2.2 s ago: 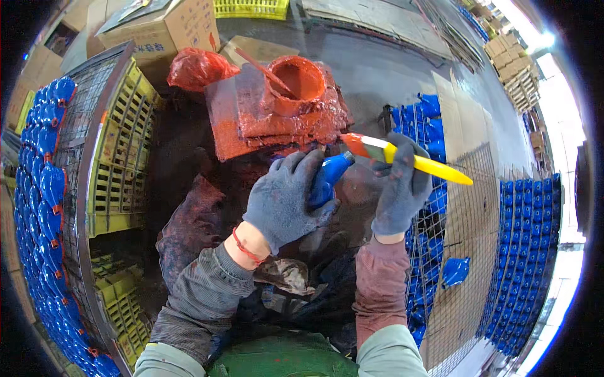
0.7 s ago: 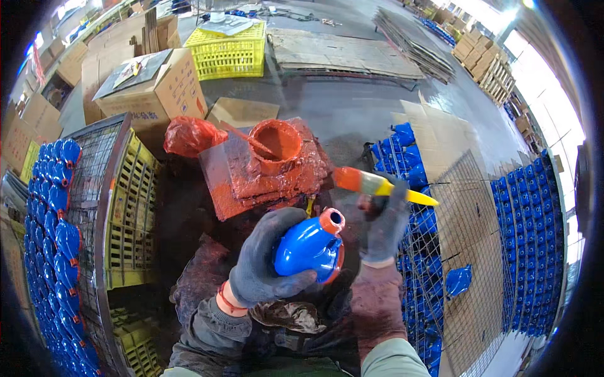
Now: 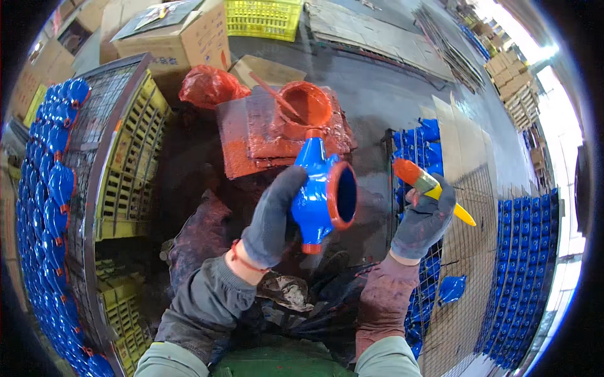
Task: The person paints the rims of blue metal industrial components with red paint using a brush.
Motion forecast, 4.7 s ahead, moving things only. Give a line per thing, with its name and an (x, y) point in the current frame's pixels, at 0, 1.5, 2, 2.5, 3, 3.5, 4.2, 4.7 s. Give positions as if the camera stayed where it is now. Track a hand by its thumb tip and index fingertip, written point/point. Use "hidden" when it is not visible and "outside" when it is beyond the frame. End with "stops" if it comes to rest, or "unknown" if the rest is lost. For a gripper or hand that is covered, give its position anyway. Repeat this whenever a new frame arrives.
yellow-handled paintbrush: (432, 189) (356, 277) (350, 274) (344, 272) (338, 271) (413, 314) (466, 296) (456, 302)
blue metal valve housing: (319, 193) (301, 271) (300, 259) (99, 208) (69, 151) stops
blue metal valve housing: (452, 288) (452, 288) (452, 288) (452, 288) (452, 288) (452, 288) (431, 292) (362, 260)
left hand: (300, 176)/(319, 164) (304, 283)/(308, 256) (309, 272)/(293, 234) (111, 207)/(90, 168) (83, 133)/(60, 129) (268, 303)/(279, 284) (330, 302)/(337, 279) (280, 225)/(391, 198)
right hand: (446, 192)/(430, 179) (344, 268)/(349, 267) (351, 276)/(355, 268) (348, 270)/(346, 261) (335, 269)/(337, 258) (400, 307)/(414, 300) (451, 291)/(464, 286) (450, 309)/(461, 275)

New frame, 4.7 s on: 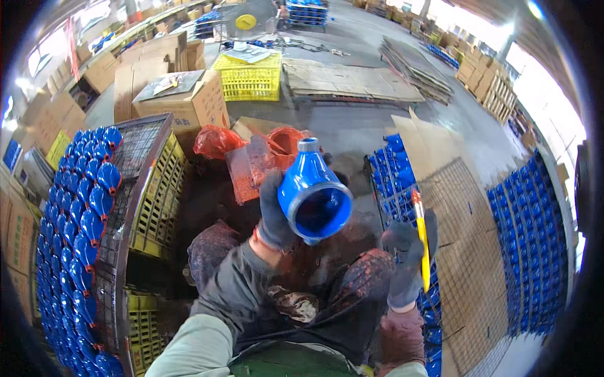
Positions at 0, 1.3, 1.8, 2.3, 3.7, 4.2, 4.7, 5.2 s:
yellow-handled paintbrush: (422, 236) (335, 154) (368, 179) (354, 183) (349, 174) (346, 181) (357, 174) (351, 182)
blue metal valve housing: (313, 193) (225, 159) (291, 187) (300, 191) (289, 199) (314, 253) (302, 198) (310, 204)
left hand: (263, 170)/(328, 163) (208, 169)/(221, 153) (297, 217)/(268, 170) (306, 217)/(286, 176) (256, 190)/(300, 190) (283, 217)/(329, 225) (313, 213)/(292, 184) (315, 219)/(299, 185)
right hand: (414, 239)/(418, 216) (336, 147)/(336, 149) (381, 171)/(368, 167) (359, 178)/(362, 178) (360, 172)/(351, 168) (363, 179)/(349, 166) (360, 169)/(355, 165) (341, 176)/(343, 174)

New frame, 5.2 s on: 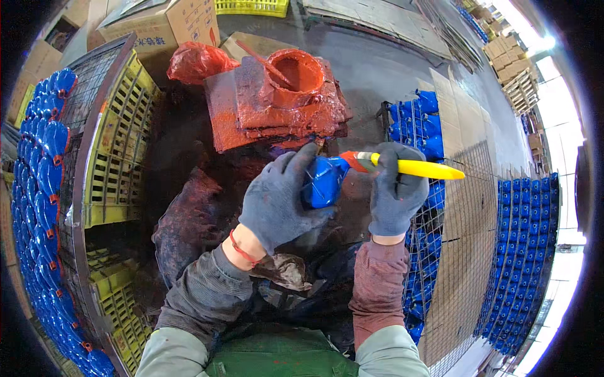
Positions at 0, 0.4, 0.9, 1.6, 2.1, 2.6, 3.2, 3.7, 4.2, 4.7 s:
yellow-handled paintbrush: (396, 166) (386, 149) (408, 150) (396, 166) (402, 177) (406, 185) (391, 284) (368, 314) (369, 308) (354, 305)
blue metal valve housing: (324, 181) (319, 186) (318, 186) (321, 187) (321, 208) (336, 182) (301, 260) (294, 312) (301, 301) (298, 299)
left hand: (329, 205)/(312, 148) (278, 149)/(333, 156) (280, 146)/(328, 152) (333, 203)/(317, 158) (303, 176)/(343, 180) (283, 148)/(346, 151) (304, 251)/(283, 205) (290, 299)/(287, 300) (290, 301)/(308, 312) (287, 289)/(292, 282)
right hand: (383, 152)/(387, 150) (399, 150)/(382, 141) (425, 155)/(403, 136) (388, 152)/(389, 155) (389, 159)/(365, 145) (400, 172)/(380, 152) (404, 290)/(397, 267) (372, 308)/(373, 300) (351, 295)/(359, 297) (344, 296)/(353, 301)

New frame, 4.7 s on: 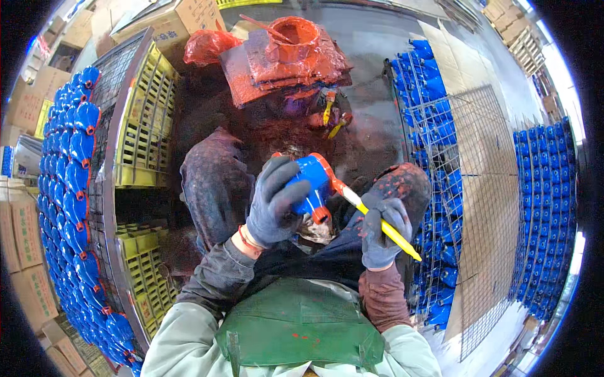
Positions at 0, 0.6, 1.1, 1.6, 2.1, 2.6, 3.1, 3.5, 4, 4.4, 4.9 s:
yellow-handled paintbrush: (375, 218) (367, 186) (350, 177) (362, 182) (454, 257) (469, 202) (461, 226) (468, 227) (475, 188) (463, 169) (479, 160)
blue metal valve housing: (310, 185) (116, 107) (90, 86) (93, 67) stops
blue metal valve housing: hidden hidden hidden hidden hidden (459, 182) (459, 182) (459, 182) (459, 182) (450, 174) (357, 86)
wire mesh sheet: (469, 188) (469, 188) (469, 188) (469, 188) (483, 191) (497, 179) (481, 174) (483, 178) (495, 174) (496, 152) (496, 152)
large cardboard sheet: (486, 170) (486, 170) (486, 170) (486, 170) (486, 170) (486, 170) (486, 170) (475, 175) (491, 170) (497, 150) (497, 150)
left hand: (306, 209)/(307, 187) (170, 129)/(160, 101) (107, 81)/(87, 81) (201, 134)/(210, 105) (270, 178)/(274, 154) (270, 173)/(270, 150) (271, 171)/(272, 149) (275, 169)/(274, 147) (272, 169)/(271, 148) (302, 168)/(301, 147) (287, 35)/(376, 48)
right hand: (364, 210)/(373, 212) (369, 181)/(366, 174) (346, 175)/(347, 171) (351, 187)/(358, 168) (440, 257)/(455, 247) (461, 207)/(465, 195) (444, 222)/(461, 212) (453, 224)/(471, 216) (460, 188)/(473, 181) (455, 169)/(455, 163) (470, 169)/(478, 140)

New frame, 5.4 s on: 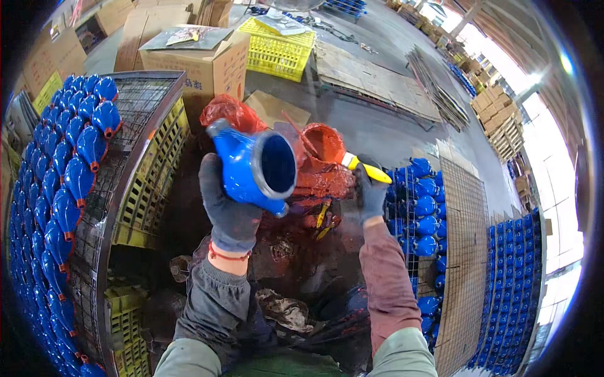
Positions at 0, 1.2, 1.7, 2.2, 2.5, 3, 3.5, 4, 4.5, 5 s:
yellow-handled paintbrush: (363, 168) (411, 193) (427, 238) (425, 239) (423, 238) (413, 220) (399, 213) (417, 208) (399, 214) (400, 210)
blue metal valve housing: (253, 168) (332, 203) (349, 224) (348, 217) (345, 212) (330, 219) (339, 266) (357, 250) (346, 228) (345, 229)
left hand: (200, 166)/(231, 141) (337, 241)/(304, 177) (346, 257)/(345, 205) (355, 254)/(326, 189) (341, 216)/(340, 195) (284, 194)/(341, 203) (308, 229)/(360, 247) (340, 229)/(355, 231) (345, 248)/(341, 201) (340, 211)/(348, 209)
right hand: (359, 166)/(361, 160) (433, 201)/(416, 185) (443, 243)/(431, 231) (438, 246)/(428, 231) (435, 246)/(428, 226) (428, 223)/(410, 212) (418, 211)/(403, 201) (431, 205)/(417, 197) (389, 205)/(393, 205) (409, 208)/(398, 202)

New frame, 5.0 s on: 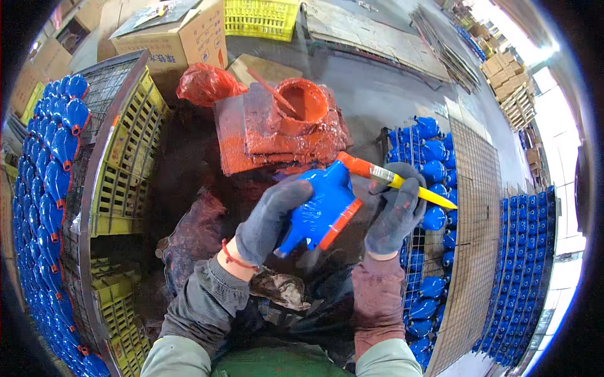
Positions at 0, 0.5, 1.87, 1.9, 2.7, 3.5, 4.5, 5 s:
yellow-handled paintbrush: (396, 181) (403, 167) (407, 210) (408, 208) (424, 180) (400, 197) (403, 197) (385, 291)
blue metal valve housing: (319, 207) (333, 211) (322, 211) (318, 210) (323, 207) (329, 215) (334, 200) (311, 212)
left hand: (306, 186)/(327, 181) (292, 181)/(340, 181) (320, 194)/(318, 185) (313, 187)/(322, 184) (281, 162)/(335, 170) (335, 223)/(320, 187) (281, 169)/(345, 180) (314, 237)/(299, 185)
right hand: (408, 180)/(394, 170) (421, 172)/(399, 157) (404, 200)/(407, 193) (409, 201)/(413, 191) (452, 187)/(425, 166) (388, 184)/(392, 186) (413, 203)/(389, 192) (401, 299)/(390, 275)

